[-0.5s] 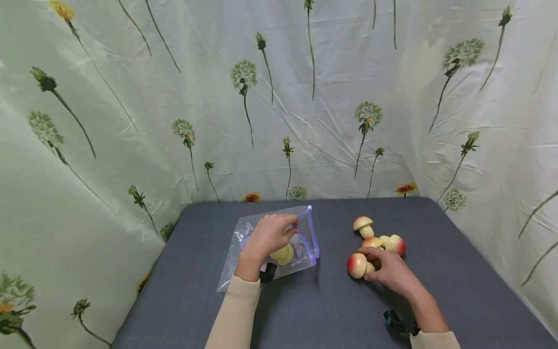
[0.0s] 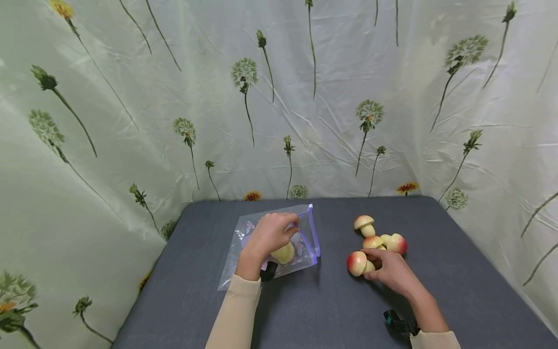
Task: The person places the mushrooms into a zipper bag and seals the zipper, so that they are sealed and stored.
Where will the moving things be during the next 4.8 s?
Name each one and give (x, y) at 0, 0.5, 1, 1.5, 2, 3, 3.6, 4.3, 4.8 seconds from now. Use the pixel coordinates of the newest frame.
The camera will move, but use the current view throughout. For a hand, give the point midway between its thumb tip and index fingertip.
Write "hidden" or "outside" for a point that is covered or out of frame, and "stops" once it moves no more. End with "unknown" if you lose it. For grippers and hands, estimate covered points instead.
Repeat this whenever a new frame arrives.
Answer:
red-capped cream toy mushroom: (360, 264) (359, 263) (359, 262) (358, 261) (358, 257) (357, 255) (348, 246) (338, 242) (332, 240)
right hand: (361, 266) (362, 266) (360, 265) (360, 266) (360, 260) (360, 257) (349, 247) (338, 242) (332, 239)

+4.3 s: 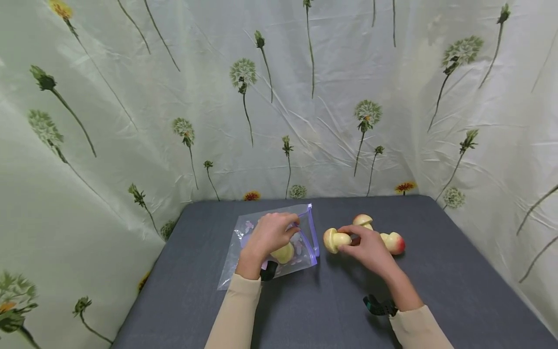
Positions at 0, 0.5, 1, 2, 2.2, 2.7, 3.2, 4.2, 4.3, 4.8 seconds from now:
red-capped cream toy mushroom: (337, 240) (331, 239) (323, 238) (309, 241) (308, 242) (303, 244) (300, 248) (290, 249) (289, 249) (284, 256)
right hand: (337, 241) (331, 238) (323, 237) (309, 240) (307, 241) (304, 244) (301, 245) (292, 247) (291, 248) (289, 255)

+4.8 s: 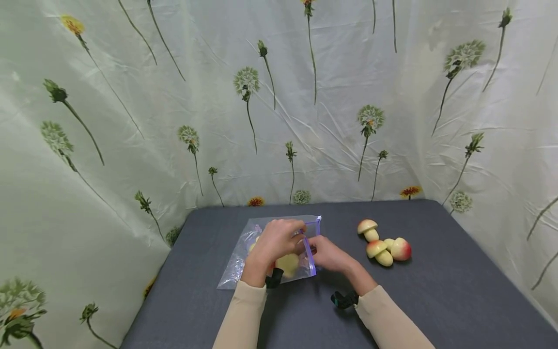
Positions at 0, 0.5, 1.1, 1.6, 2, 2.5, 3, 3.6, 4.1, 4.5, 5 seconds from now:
right hand: (294, 261) (296, 260) (303, 250) (310, 247) (317, 241) (333, 237) (351, 238) (373, 243) (380, 246) (381, 248) (380, 250)

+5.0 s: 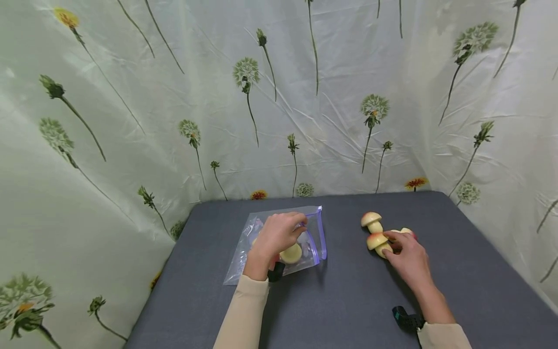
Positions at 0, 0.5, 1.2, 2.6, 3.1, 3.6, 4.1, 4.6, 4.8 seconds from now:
red-capped cream toy mushroom: (380, 244) (375, 244) (375, 245) (374, 242) (373, 240) (368, 236) (357, 231) (340, 235) (334, 236)
right hand: (383, 243) (377, 244) (376, 245) (375, 242) (374, 240) (370, 236) (357, 232) (340, 237) (334, 238)

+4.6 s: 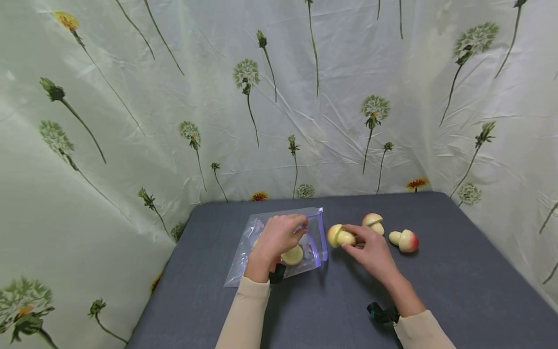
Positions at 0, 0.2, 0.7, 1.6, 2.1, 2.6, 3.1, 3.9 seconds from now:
red-capped cream toy mushroom: (341, 237) (335, 238) (323, 241) (311, 248) (303, 248) (297, 248) (292, 247) (285, 252)
right hand: (341, 238) (336, 240) (324, 243) (312, 248) (307, 248) (300, 248) stops

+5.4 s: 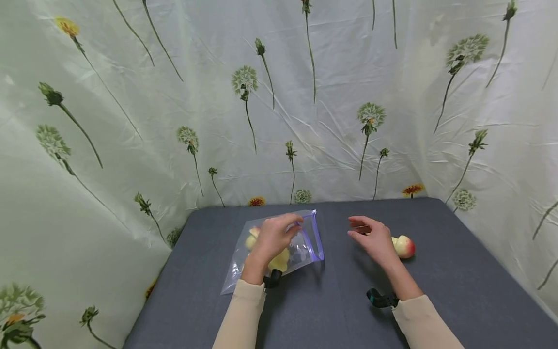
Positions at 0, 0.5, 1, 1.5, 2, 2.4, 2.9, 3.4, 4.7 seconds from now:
red-capped cream toy mushroom: (369, 228) (369, 228) (371, 229) (369, 229) (367, 231) (361, 232) (359, 233) (356, 237) (356, 237)
right hand: (347, 227) (363, 224) (369, 225) (367, 228) (366, 229) (363, 231) (358, 233) (353, 236) (354, 235)

